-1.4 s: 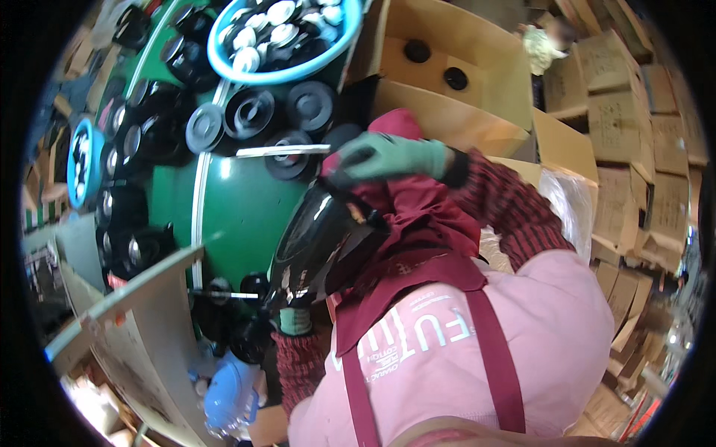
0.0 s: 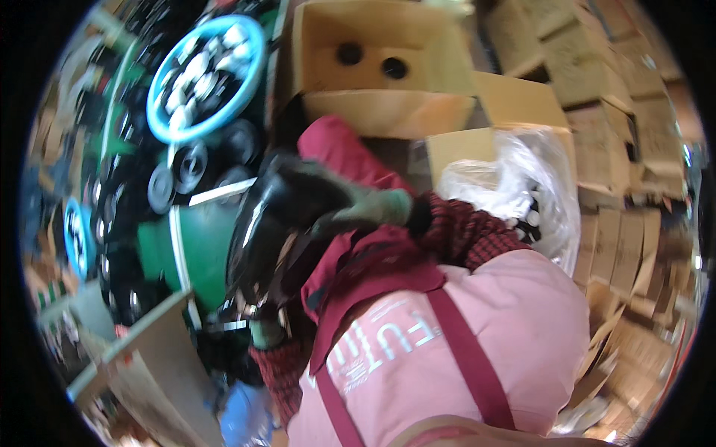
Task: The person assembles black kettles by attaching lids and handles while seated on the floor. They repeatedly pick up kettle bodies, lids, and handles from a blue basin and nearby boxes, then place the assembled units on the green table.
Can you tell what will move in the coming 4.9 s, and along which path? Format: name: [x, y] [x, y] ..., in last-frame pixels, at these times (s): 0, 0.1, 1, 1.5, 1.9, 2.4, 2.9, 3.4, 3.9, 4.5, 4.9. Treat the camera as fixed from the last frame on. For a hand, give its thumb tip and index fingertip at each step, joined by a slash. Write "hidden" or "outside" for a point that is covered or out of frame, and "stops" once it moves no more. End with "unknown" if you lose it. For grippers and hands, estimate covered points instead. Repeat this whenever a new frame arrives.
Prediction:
glossy black kettle: [274, 237] [270, 243] [287, 239] [292, 232] [305, 226] [290, 254] [302, 227] [340, 225] [316, 227] [297, 218] [326, 198]
left hand: [270, 284]/[261, 268] [275, 259]/[261, 235] [282, 257]/[273, 235] [286, 264]/[278, 246] [264, 275]/[257, 259] [313, 271]/[298, 233] [294, 239]/[268, 203] [294, 237]/[270, 203] [302, 241]/[281, 207] [274, 250]/[251, 225] [283, 221]/[273, 193]
right hand: [317, 236]/[284, 172] [321, 242]/[290, 170] [335, 226]/[305, 159] [325, 174]/[301, 147] [343, 182]/[321, 153] [328, 261]/[290, 216] [326, 166]/[298, 160] [361, 182]/[343, 135] [335, 186]/[327, 138] [345, 170]/[328, 136] [366, 166]/[346, 153]

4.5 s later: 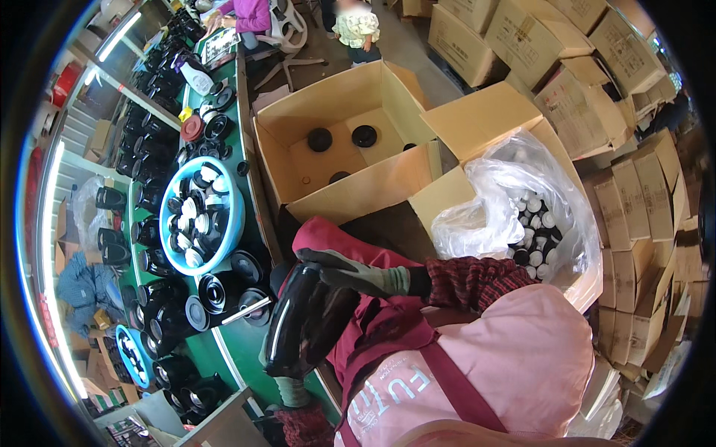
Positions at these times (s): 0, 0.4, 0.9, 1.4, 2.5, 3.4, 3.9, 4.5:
glossy black kettle: [307, 320] [319, 300] [311, 289] [317, 316] [319, 333] [341, 329] [302, 293] [329, 315]
left hand: [302, 346]/[277, 330] [290, 329]/[277, 307] [339, 333]/[294, 308] [355, 329]/[323, 325] [331, 334]/[311, 315] [315, 342]/[322, 332] [329, 325]/[271, 310] [346, 319]/[304, 306]
right hand: [323, 278]/[303, 251] [350, 260]/[331, 252] [341, 276]/[322, 254] [360, 250]/[324, 270] [339, 328]/[309, 308] [351, 298]/[333, 292] [328, 297]/[298, 253] [261, 303]/[258, 290]

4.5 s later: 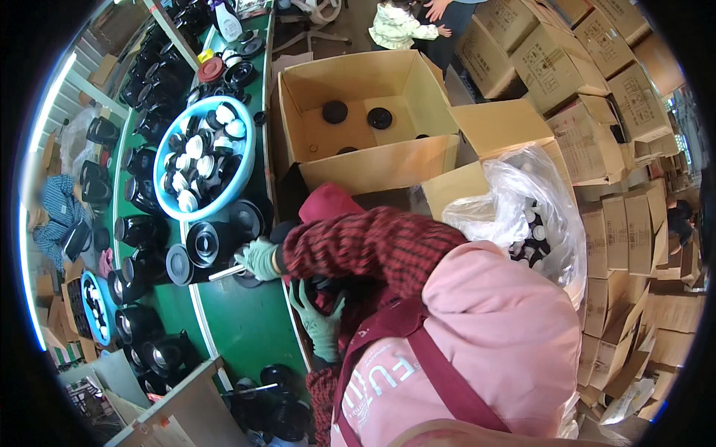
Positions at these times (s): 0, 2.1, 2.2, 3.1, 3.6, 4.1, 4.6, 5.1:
glossy black kettle: [333, 291] [329, 284] [329, 284] [329, 284] [329, 284] [329, 284] [299, 306] [255, 321]
metal T-handle wrench: [232, 270] [284, 284] [285, 285] [312, 255] [313, 269] [287, 230] [229, 281] [233, 280]
left hand: [344, 297]/[303, 279] [297, 285]/[295, 279] [297, 285]/[293, 279] [306, 283]/[307, 260] [318, 270]/[327, 254] [304, 245]/[274, 220] [328, 326]/[291, 319] [257, 329]/[248, 310]
right hand: [250, 272]/[247, 258] [270, 276]/[268, 272] [268, 278]/[267, 273] [334, 266]/[344, 257] [334, 288]/[343, 283] [316, 244]/[332, 248] [254, 272]/[254, 257] [200, 202]/[184, 196]

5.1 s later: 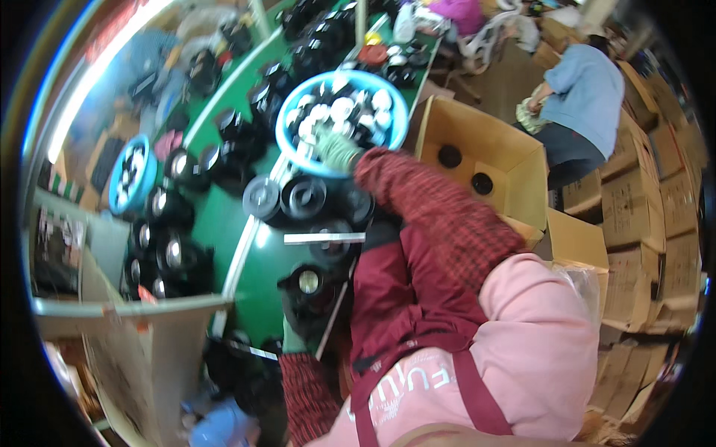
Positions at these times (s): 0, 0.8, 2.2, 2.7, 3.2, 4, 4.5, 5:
glossy black kettle: [310, 291] [300, 307] [300, 307] [304, 310] [308, 314] [205, 226] [205, 206] [205, 206]
black and white kettle lid: [318, 127] [300, 178] [308, 301] [300, 302] [296, 302] hidden hidden hidden
black kettle body with silver liner: [182, 257] [182, 257] [182, 257] [182, 257] [182, 257] [182, 257] [182, 257] [311, 315]
left hand: [307, 298]/[304, 277] [258, 339]/[235, 338] [290, 320]/[272, 274] [313, 325]/[303, 296] [293, 330]/[296, 296] [190, 241]/[197, 203] [196, 270]/[186, 256] [291, 355]/[298, 342]
right hand: [314, 156]/[301, 141] [312, 196]/[313, 169] [317, 312]/[314, 291] [318, 313]/[314, 293] [320, 308]/[315, 293] [322, 316]/[315, 298] [355, 318]/[348, 308] [345, 341]/[311, 327]

